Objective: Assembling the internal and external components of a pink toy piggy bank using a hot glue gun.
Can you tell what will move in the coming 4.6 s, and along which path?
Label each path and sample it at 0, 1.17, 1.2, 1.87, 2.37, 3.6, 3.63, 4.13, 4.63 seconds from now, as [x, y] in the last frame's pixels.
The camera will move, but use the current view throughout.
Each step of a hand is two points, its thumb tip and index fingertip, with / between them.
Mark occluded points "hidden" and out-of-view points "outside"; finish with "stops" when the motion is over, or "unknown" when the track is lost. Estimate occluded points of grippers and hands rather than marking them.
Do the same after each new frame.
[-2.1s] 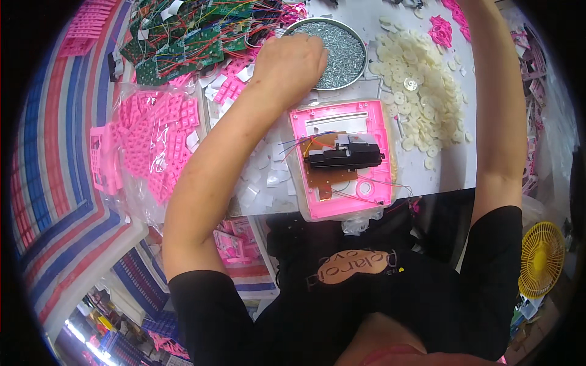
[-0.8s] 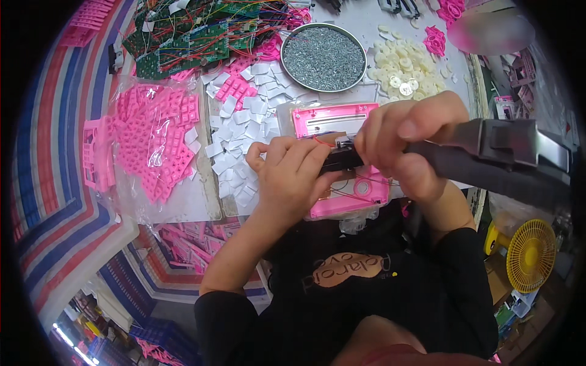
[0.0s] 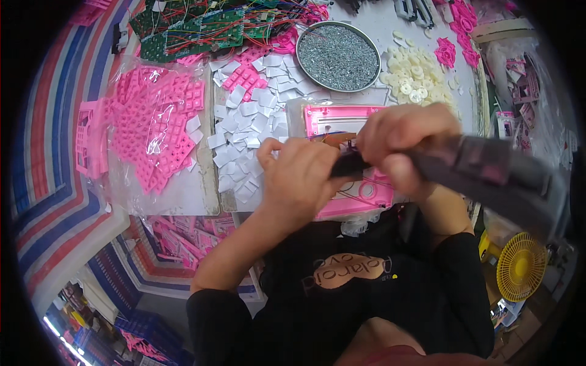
dark electric screwdriver: [481, 176] hidden hidden hidden [442, 54] [513, 202] [514, 204] [519, 211] [515, 207]
black and grey roller mechanism: [346, 164] [361, 159] [361, 159] [349, 161] [360, 158] stops
left hand: [342, 182]/[338, 155] [337, 152]/[349, 141] [338, 153]/[351, 143] [342, 148]/[334, 143] [341, 143]/[334, 142] [363, 194]/[368, 184] [364, 196]/[370, 184] [368, 207]/[369, 199] [352, 192]/[348, 162]
right hand: [375, 162]/[392, 127] [367, 169]/[363, 144] [367, 169]/[362, 146] [372, 180]/[365, 157] unknown

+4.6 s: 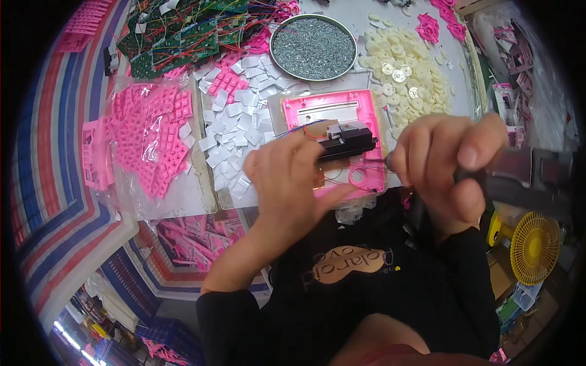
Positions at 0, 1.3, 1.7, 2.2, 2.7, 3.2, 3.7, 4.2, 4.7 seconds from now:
dark electric screwdriver: [517, 179] hidden hidden hidden [469, 41] [404, 10] [526, 110] [457, 50] outside
pink panel with circuit board: [337, 151] [337, 151] [337, 151] [337, 151] [337, 151] [337, 151] [337, 151] [337, 151] [251, 240]
black and grey roller mechanism: [341, 145] [346, 148] [336, 114] [331, 109] [330, 107] [338, 106] [298, 138] [254, 177] [213, 216]
small pink plastic latch piece: hidden hidden hidden hidden hidden hidden hidden [479, 33] [436, 31]
left hand: [341, 179]/[329, 148] [337, 168]/[327, 137] [324, 158]/[295, 121] [328, 151]/[317, 111] [309, 52]/[304, 50] [329, 74]/[324, 71] [354, 126]/[355, 119] [341, 120]/[338, 102] [217, 234]/[206, 208]
right hand: [468, 210]/[469, 151] [366, 158]/[344, 113] [349, 112]/[358, 107] [352, 119]/[346, 101] [353, 117]/[343, 98] outside [409, 112]/[425, 57] [339, 77]/[345, 53] [428, 31]/[437, 38]

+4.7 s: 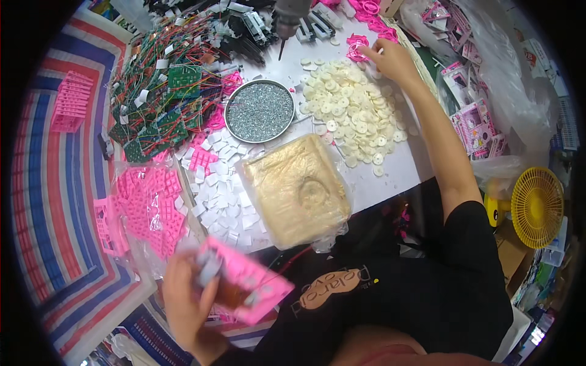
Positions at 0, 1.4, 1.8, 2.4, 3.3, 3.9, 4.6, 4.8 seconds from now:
pink panel with keypad holes: hidden [111, 214] [55, 255] [234, 189] [287, 177] [267, 176] [272, 191] [274, 203]
printed Hello Kitty face card: hidden hidden hidden hidden [283, 184] [265, 193] [270, 205] [278, 218]
small pink plastic latch piece: [358, 48] [313, 193] [309, 195] [307, 196] hidden hidden hidden hidden
left hand: [216, 281]/[203, 262] [120, 231]/[95, 222] [60, 259]/[53, 245] [194, 208]/[169, 183] [252, 197]/[259, 173] [263, 212]/[214, 187] [271, 225]/[218, 203] [231, 205]/[209, 185]
right hand: [354, 51]/[366, 52] [322, 179]/[311, 173] [317, 181]/[302, 176] [468, 82]/[470, 74] [318, 117]/[314, 74] [286, 208]/[271, 177] [288, 221]/[269, 196] [292, 220]/[272, 202]

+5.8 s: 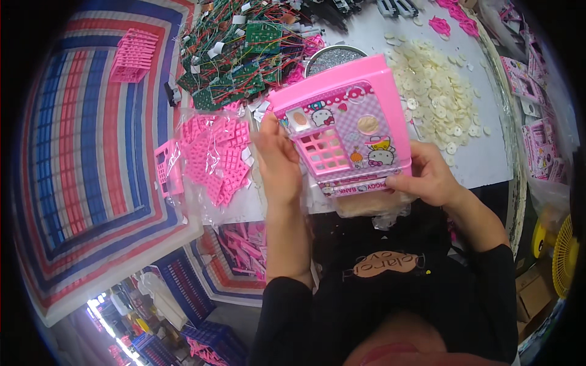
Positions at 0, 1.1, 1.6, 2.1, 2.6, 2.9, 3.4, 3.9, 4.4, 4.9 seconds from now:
pink panel with keypad holes: [342, 125] [366, 164] stops
left hand: [252, 121]/[292, 112] [331, 203]/[340, 184] [321, 164]/[303, 147] [353, 180]/[344, 181] [328, 181]/[318, 174] [340, 185]/[332, 177] [395, 202]/[386, 202] [373, 197]/[371, 180] [371, 195]/[371, 177] [346, 81]/[340, 77]
right hand: [385, 184]/[369, 158] [395, 163]/[374, 129] [398, 159]/[376, 128] [406, 157]/[380, 127] [430, 104]/[426, 86] [422, 88]/[417, 76] [390, 189]/[374, 174] [396, 170]/[394, 162] [388, 162]/[387, 150] [415, 95]/[417, 72]

